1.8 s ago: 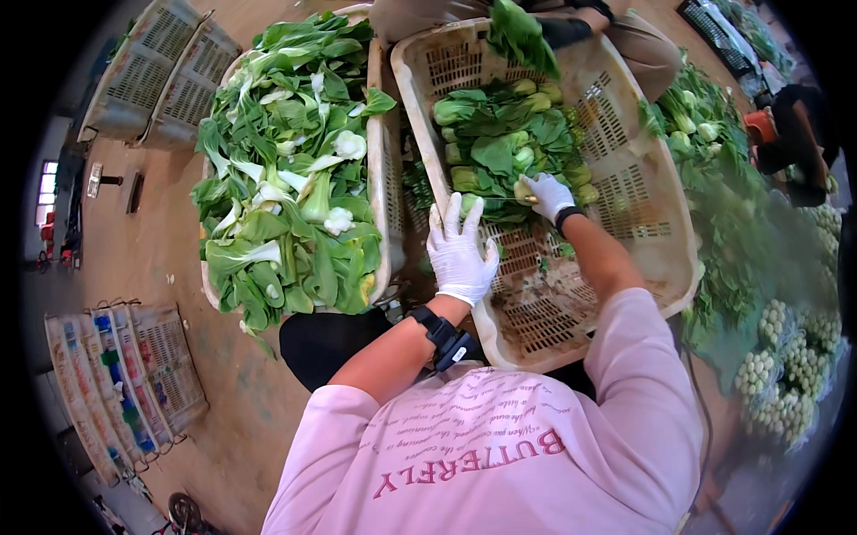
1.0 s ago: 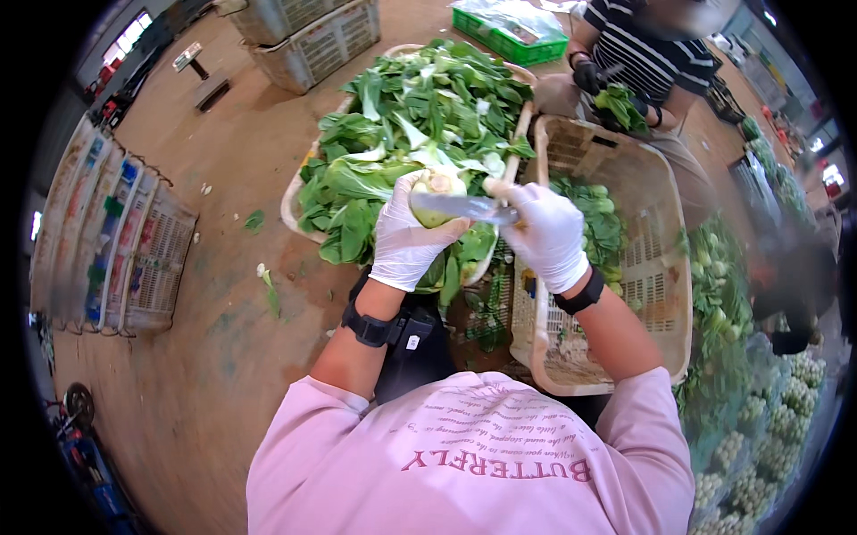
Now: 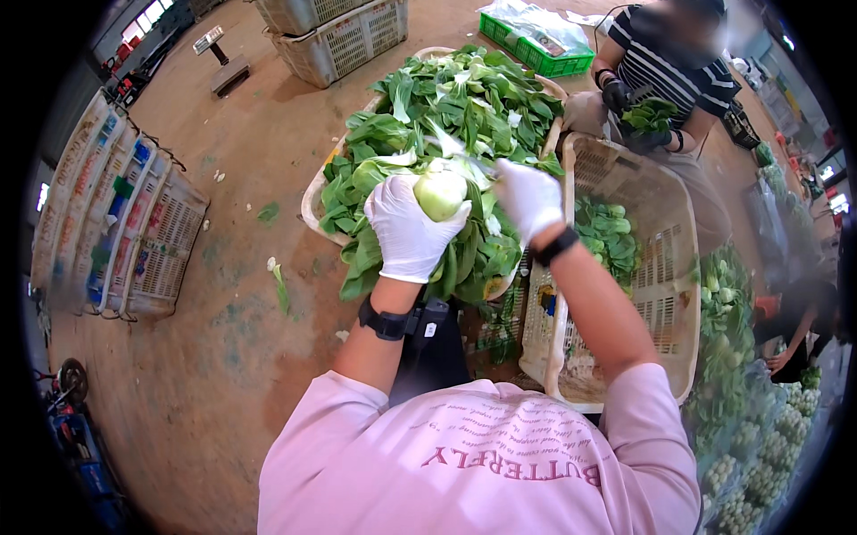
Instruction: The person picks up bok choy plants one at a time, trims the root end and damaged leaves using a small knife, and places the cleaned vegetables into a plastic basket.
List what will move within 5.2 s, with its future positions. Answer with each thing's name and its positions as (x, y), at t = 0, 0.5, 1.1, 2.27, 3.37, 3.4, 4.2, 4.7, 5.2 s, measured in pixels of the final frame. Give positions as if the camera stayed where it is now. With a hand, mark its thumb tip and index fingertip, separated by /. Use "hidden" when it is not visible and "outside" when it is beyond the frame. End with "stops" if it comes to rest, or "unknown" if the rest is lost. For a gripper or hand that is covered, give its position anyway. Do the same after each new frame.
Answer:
small knife with wooden handle: (478, 163) (517, 141) (510, 169) (535, 182) hidden hidden (555, 298) (566, 302) (628, 303)
bok choy plant: (441, 197) (405, 186) (469, 149) (449, 188) hidden hidden hidden hidden hidden
bok choy plant: hidden hidden hidden hidden (552, 283) (552, 283) (552, 283) (546, 284) (607, 317)
beige plastic basket with whole bok choy: (623, 270) (623, 270) (623, 270) (623, 270) (616, 291) (616, 292) (627, 285) (623, 286) (616, 293)
left hand: (464, 210)/(420, 177) (435, 213)/(425, 162) (467, 231)/(462, 185) (458, 222)/(456, 200) (568, 290)/(569, 257) (567, 290)/(569, 258) (563, 288)/(565, 271) (558, 289)/(560, 273) (570, 286)/(569, 263)
right hand: (498, 184)/(502, 179) (476, 185)/(475, 169) (502, 186)/(480, 189) (515, 226)/(524, 188) (637, 279)/(635, 281) (611, 278)/(611, 280) (539, 292)/(539, 300) (546, 285)/(550, 293) (605, 306)/(610, 315)

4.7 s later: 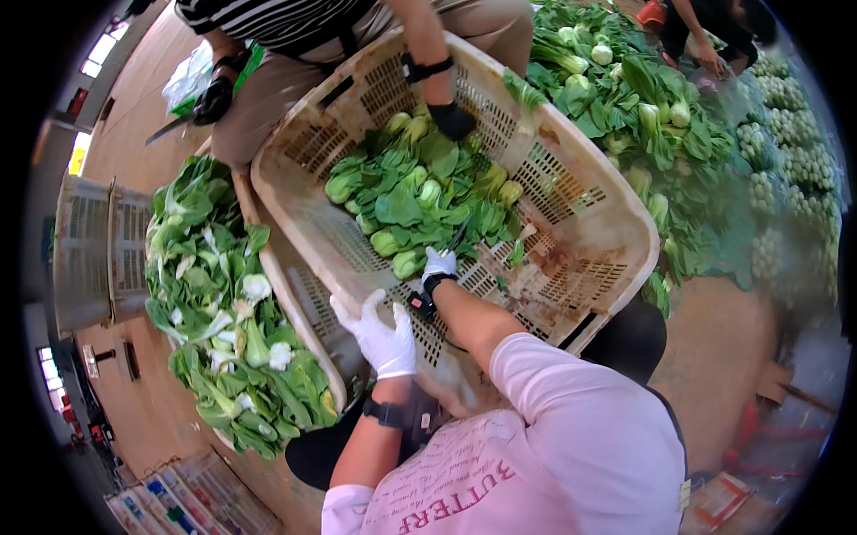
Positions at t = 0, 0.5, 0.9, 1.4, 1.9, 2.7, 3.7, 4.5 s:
small knife with wooden handle: (458, 238) (502, 194) (511, 244) (256, 404) (232, 450) (187, 378) (254, 294) (204, 361)
bok choy plant: (415, 261) (487, 245) (393, 294) (235, 471) (224, 456) (243, 451) (267, 389) (268, 424)
beige plastic basket with whole bok choy: (455, 221) (451, 244) (426, 266) stops
left hand: (395, 307)/(378, 294) (401, 292)/(374, 277) (438, 337)/(375, 282) (262, 449)/(210, 418) (244, 437)/(216, 411) (205, 434)/(218, 411) (294, 415)/(284, 411) (225, 422)/(233, 380)
right hand: (424, 248)/(437, 247) (483, 223)/(498, 223) (468, 249)/(463, 240) (281, 416)/(254, 404) (244, 428)/(231, 429) (226, 425)/(210, 385) (245, 330)/(262, 307) (228, 398)/(229, 376)

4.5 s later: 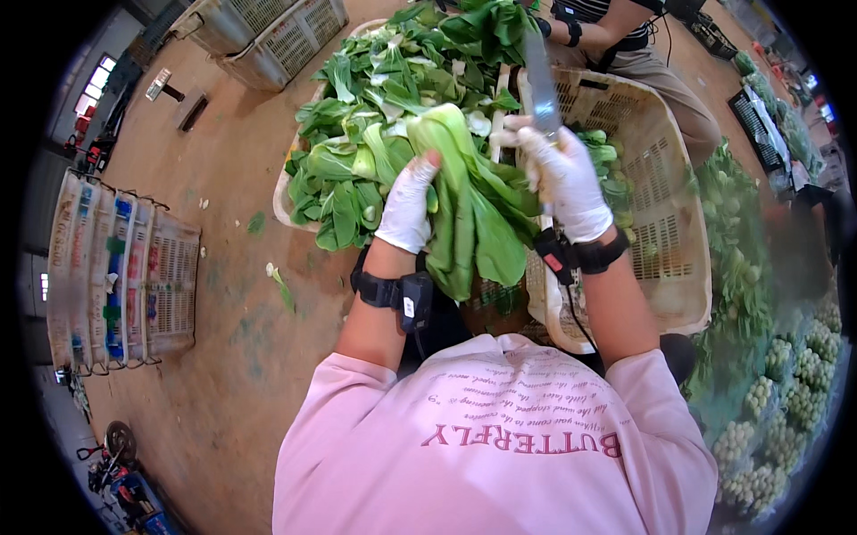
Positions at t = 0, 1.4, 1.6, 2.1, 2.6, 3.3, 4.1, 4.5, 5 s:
small knife with wooden handle: (542, 99) (601, 131) (615, 151) (674, 197) (621, 218) (577, 235) (656, 176) (575, 145) (544, 151)
bok choy plant: (462, 187) (533, 173) (549, 170) (607, 183) (736, 257) hidden hidden hidden hidden
bok choy plant: hidden hidden hidden hidden (556, 194) (544, 220) (530, 163) (507, 192) (501, 177)
left hand: (431, 150)/(446, 142) (399, 174)/(398, 166) (373, 165)/(361, 149) (496, 213)/(500, 206) (555, 209)/(524, 175) (543, 224)/(536, 190) (501, 166)/(548, 153) (505, 201)/(485, 162) (491, 195)/(472, 166)
right hand: (524, 129)/(514, 125) (580, 139)/(554, 131) (597, 144)/(572, 134) (661, 179)/(641, 165) (686, 184)/(679, 186) (552, 224)/(558, 233) (617, 197)/(609, 180) (541, 170)/(542, 176) (511, 163)/(516, 160)

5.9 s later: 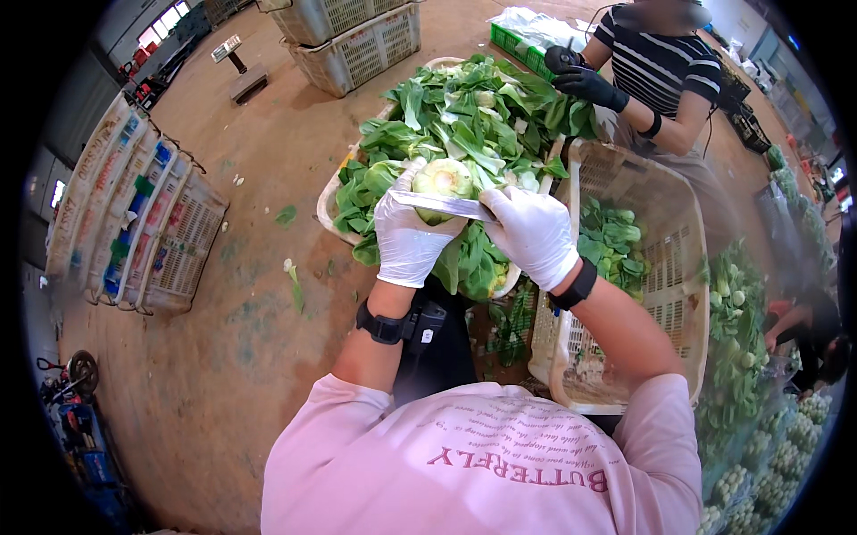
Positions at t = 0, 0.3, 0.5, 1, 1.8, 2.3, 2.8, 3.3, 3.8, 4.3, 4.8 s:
small knife with wooden handle: (449, 206) (418, 188) (435, 179) (482, 156) (476, 152) (482, 135) (497, 143) (537, 105) (525, 133) (579, 244) (602, 250)
bok choy plant: (445, 198) (416, 189) (408, 186) (416, 189) (417, 176) (419, 192) (449, 221) (388, 168) (448, 223) (557, 275) hidden
beige plastic basket with whole bok choy: (629, 274) (629, 274) (629, 274) (629, 274) (629, 274) (629, 274) (629, 274) (629, 274) (629, 274) (629, 274) (632, 295)
left hand: (467, 211)/(431, 166) (439, 205)/(410, 173) (435, 202)/(395, 159) (431, 193)/(417, 164) (416, 202)/(422, 187) (430, 207)/(420, 182) (465, 245)/(453, 190) (417, 176)/(378, 140) (397, 176)/(429, 168) (527, 227)/(534, 198) (584, 278)/(584, 233)
right hand: (485, 211)/(493, 207) (453, 184)/(463, 183) (517, 163)/(519, 164) (457, 200)/(459, 176) (445, 192)/(455, 192) (457, 206)/(454, 193) (466, 193)/(472, 167) (477, 152)/(484, 133) (501, 165)/(498, 158) (552, 293)/(562, 243) (769, 321)/(772, 324)

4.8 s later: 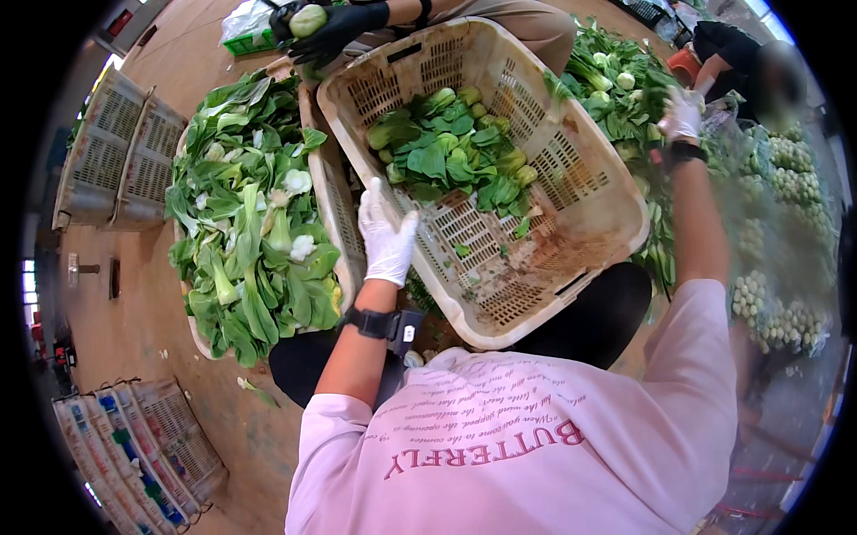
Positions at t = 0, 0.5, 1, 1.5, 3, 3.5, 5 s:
small knife with wooden handle: (419, 165) (452, 142) (472, 156) (286, 184) (267, 159) (274, 167) (228, 185)
bok choy plant: hidden (450, 178) (453, 157) (271, 237) (330, 207) (339, 211) (301, 237)
beige plastic basket with whole bok choy: (482, 181) (462, 176) (469, 177) stops
left hand: (412, 217)/(374, 180) (422, 240)/(397, 205) (428, 223)/(392, 188) (241, 261)/(226, 238) (224, 236)/(181, 255) (291, 234)/(275, 204) (233, 242)/(275, 226)
right hand: (666, 84)/(672, 83) (440, 163)/(456, 168) (454, 169)/(461, 164) (281, 200)/(272, 180) (274, 196)/(276, 193) (285, 207)/(282, 197) (247, 220)/(249, 210)

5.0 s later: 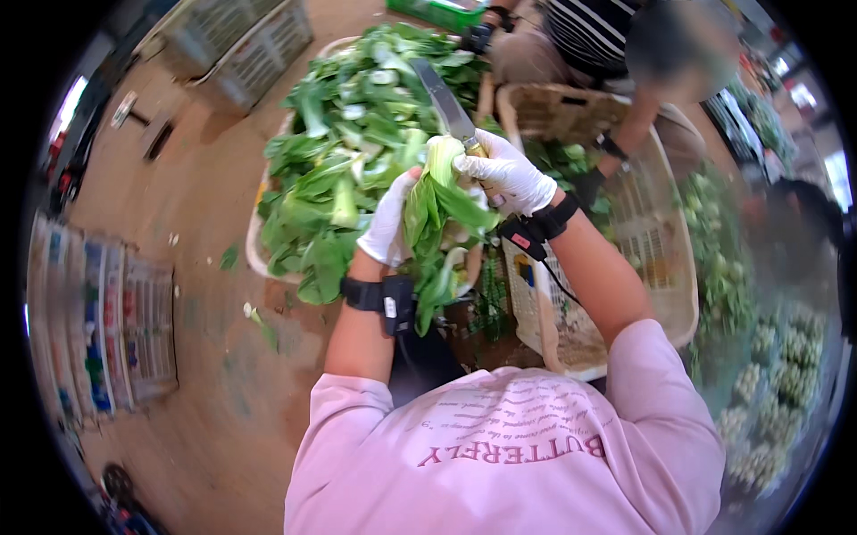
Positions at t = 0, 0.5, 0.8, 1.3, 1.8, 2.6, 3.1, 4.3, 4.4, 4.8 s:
small knife with wooden handle: (450, 112) (698, 256) (723, 280) (726, 276) (674, 258) (619, 241) (589, 181) (421, 127) (410, 124) (388, 128)
bok choy plant: (439, 201) (644, 247) (643, 261) (661, 254) (716, 272) (716, 272) hidden hidden hidden hidden
bok choy plant: hidden hidden hidden hidden hidden (594, 255) (573, 219) (354, 191) (351, 194) (382, 187)
loose bok choy leaf: hidden (418, 318) (399, 238) (401, 264) (401, 264) (401, 264) (401, 264) hidden hidden hidden
left hand: (409, 164)/(453, 177) (452, 280)/(470, 234) (398, 180)/(381, 131) (606, 281)/(598, 290) (561, 267)/(563, 250) (561, 268)/(558, 259) (584, 241)/(561, 181) (377, 184)/(330, 179) (382, 183)/(331, 178) (403, 192)/(362, 168)
right hand: (458, 156)/(446, 147) (688, 259)/(675, 255) (688, 280)/(699, 267) (699, 275)/(706, 269) (628, 221)/(628, 228) (600, 249)/(614, 250) (593, 229)/(601, 182) (432, 138)/(431, 139) (445, 140)/(449, 137) (399, 185)/(387, 161)

